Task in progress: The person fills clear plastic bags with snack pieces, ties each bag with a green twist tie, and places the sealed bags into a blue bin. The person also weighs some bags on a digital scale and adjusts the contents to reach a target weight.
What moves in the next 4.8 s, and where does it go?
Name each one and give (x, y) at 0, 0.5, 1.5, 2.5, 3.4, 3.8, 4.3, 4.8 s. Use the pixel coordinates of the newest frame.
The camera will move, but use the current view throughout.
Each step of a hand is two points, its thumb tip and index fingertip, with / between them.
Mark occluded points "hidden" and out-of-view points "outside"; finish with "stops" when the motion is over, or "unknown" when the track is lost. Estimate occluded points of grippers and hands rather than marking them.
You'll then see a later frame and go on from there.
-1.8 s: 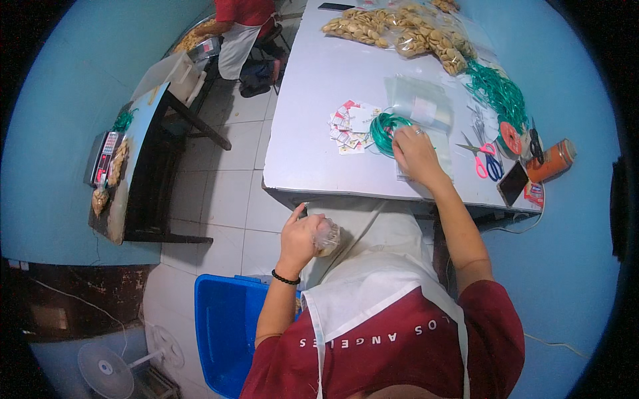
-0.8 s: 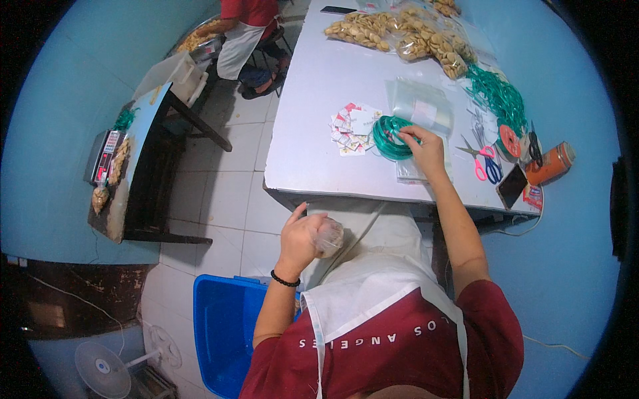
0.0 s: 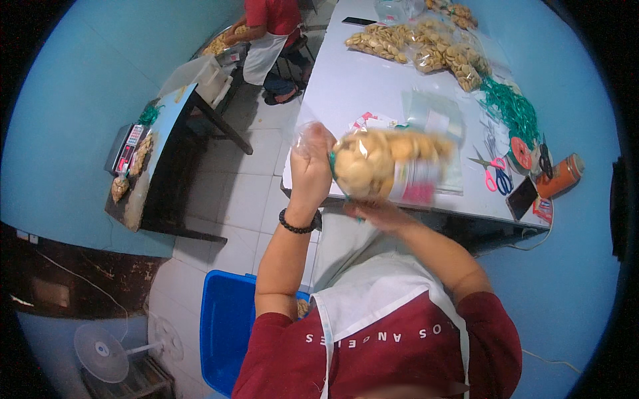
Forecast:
clear bag of round snacks: (389, 165) (389, 183) (341, 248) (342, 246) stops
green twist tie: (332, 163) (335, 188) (339, 227) (335, 217) (334, 217) (336, 215) (331, 220) (331, 220)
left hand: (325, 134)/(332, 148) (307, 133)/(318, 149) (336, 229)/(329, 226) (335, 227)/(330, 222) (331, 224)/(326, 225) (323, 227)/(320, 228) (335, 229)/(331, 226) (333, 226)/(329, 227)
right hand: (350, 198)/(358, 209) (342, 171)/(351, 187) (347, 233)/(354, 232) (339, 223)/(345, 230) (341, 215)/(336, 215) (351, 212)/(350, 209) (338, 221)/(336, 214) (337, 221)/(337, 217)

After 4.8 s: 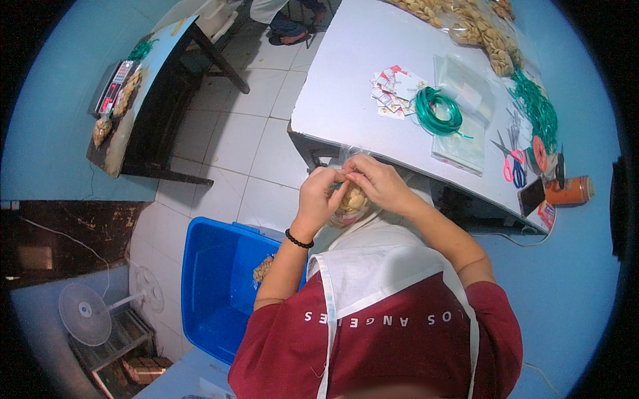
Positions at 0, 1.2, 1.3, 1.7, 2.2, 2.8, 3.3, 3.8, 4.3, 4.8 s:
clear bag of round snacks: (350, 201) (358, 203) (358, 201) (340, 96) (353, 53) stops
clear bag of round snacks: hidden hidden hidden (518, 49) (518, 49) (510, 38) (495, 66) (393, 124) (354, 181) (380, 204)
green twist tie: (344, 175) (350, 185) (339, 190) (312, 106) (328, 69) stops
left hand: (345, 181)/(341, 182) (350, 185)/(349, 174) (346, 182)/(348, 170) (324, 95)/(327, 72) (321, 111)/(307, 88) (326, 121)/(314, 96) (420, 164)/(382, 101) (403, 189)/(352, 110) (368, 226)/(343, 165) (373, 194)/(382, 176)
right hand: (352, 177)/(351, 171) (371, 190)/(370, 185) (376, 193)/(376, 188) (408, 178)/(410, 173) (482, 76)/(484, 73) (525, 34)/(525, 35) (532, 46)/(527, 38) (379, 197)/(382, 118) (360, 219)/(351, 169) (367, 188)/(364, 177)

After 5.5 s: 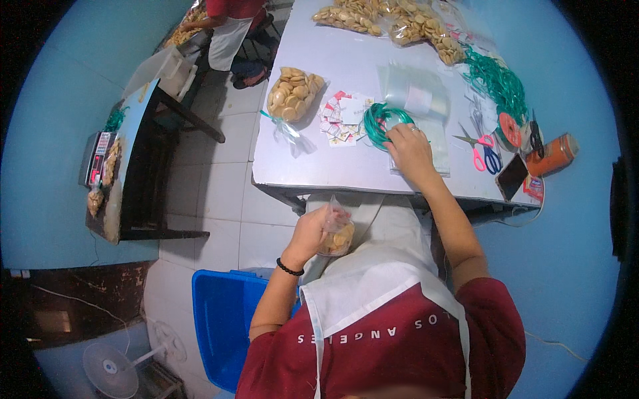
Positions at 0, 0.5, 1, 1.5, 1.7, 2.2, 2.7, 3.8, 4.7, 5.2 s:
clear bag of round snacks: (337, 234) (360, 227) (371, 157) (409, 189) (335, 199) (315, 232) (319, 240) (317, 241) (317, 236) (315, 243)
green twist tie: hidden (360, 163) (328, 178) (301, 163) (327, 157) (312, 195) (318, 213) (314, 207) stops
left hand: (337, 215)/(339, 211) (348, 211)/(340, 208) (311, 132)/(312, 137) (293, 139)/(303, 145) (301, 136)/(296, 149) (298, 188)/(297, 190) (307, 215)/(306, 211) (317, 220)/(315, 213) (300, 220)/(297, 223) (316, 217)/(311, 213)
right hand: (384, 145)/(388, 141) (363, 195)/(360, 188) (328, 219)/(330, 220) (327, 175)/(327, 180) (339, 162)/(358, 168) (324, 197)/(335, 193) (331, 218)/(333, 220) (320, 207)/(316, 207) (335, 198)/(333, 198) (319, 210)/(314, 203)

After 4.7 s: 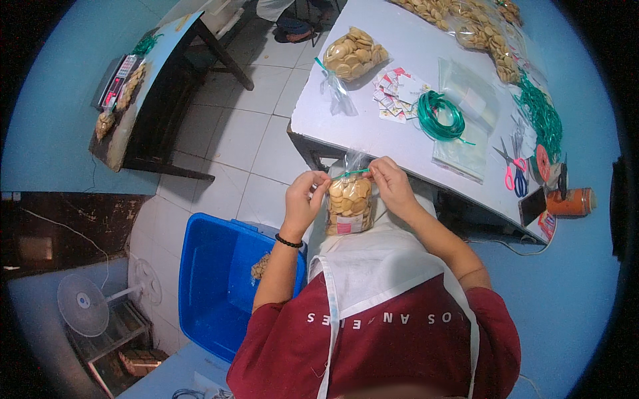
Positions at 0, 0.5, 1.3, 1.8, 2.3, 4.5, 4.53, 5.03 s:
clear bag of round snacks: (350, 202) (351, 208) (352, 204) (344, 199) (306, 163) hidden hidden hidden
green twist tie: (351, 174) (349, 173) (347, 175) (339, 176) (306, 144) hidden hidden hidden
left hand: (330, 182)/(326, 184) (349, 183)/(346, 177) (335, 182)/(330, 185) (343, 164)/(332, 136) (326, 90)/(324, 79) (359, 122)/(348, 98) (359, 122)/(348, 98) (359, 117)/(349, 95)
right hand: (371, 170)/(368, 169) (356, 176)/(352, 168) (367, 171)/(361, 167) (383, 147)/(379, 147) (392, 136)/(394, 135) (441, 43)/(446, 41) (442, 43)/(446, 41) (440, 33)/(439, 31)

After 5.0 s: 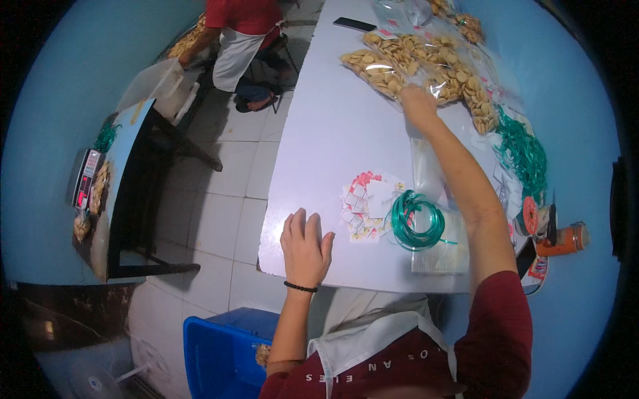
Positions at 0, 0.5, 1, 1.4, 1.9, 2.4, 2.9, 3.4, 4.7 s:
clear bag of round snacks: (377, 73) (391, 229) (347, 313) (328, 337) (333, 366) (350, 343) (350, 348) (351, 341) (365, 339)
green twist tie: hidden hidden hidden hidden hidden hidden (418, 214) (417, 224) (387, 301)
left hand: (329, 237)/(314, 216) (391, 273)/(342, 224) (372, 360)/(313, 286) (355, 350)/(331, 303) (347, 340)/(337, 305) (349, 309)/(348, 302) (345, 311)/(350, 303) (344, 304)/(348, 300) (343, 292)/(336, 287)
right hand: (408, 97)/(405, 94) (410, 165)/(386, 140) (351, 348)/(369, 271) (333, 336)/(321, 301) (333, 340)/(326, 332) (411, 233)/(414, 229) (426, 218)/(429, 210) (420, 228)/(423, 222) (392, 310)/(402, 310)

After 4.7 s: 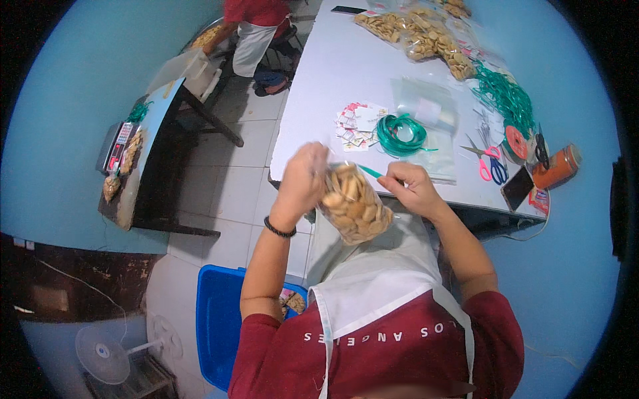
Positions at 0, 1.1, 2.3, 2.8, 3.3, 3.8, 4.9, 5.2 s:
clear bag of round snacks: (352, 203) (321, 96) (327, 241) stops
green twist tie: (369, 172) (305, 148) (319, 215) (323, 204) (322, 214) (331, 207) (324, 214) (323, 203)
left hand: (329, 156)/(325, 158) (273, 119)/(282, 123) (313, 207)/(310, 207) (327, 219)/(322, 212) (323, 223)/(317, 219) (314, 218)/(309, 221) (323, 219)/(318, 219) (323, 211)/(320, 212)
right hand: (376, 183)/(388, 189) (331, 176)/(350, 186) (337, 236)/(345, 236) (329, 223)/(333, 224) (332, 213)/(328, 211) (342, 200)/(338, 200) (332, 213)/(327, 207) (331, 207)/(323, 203)

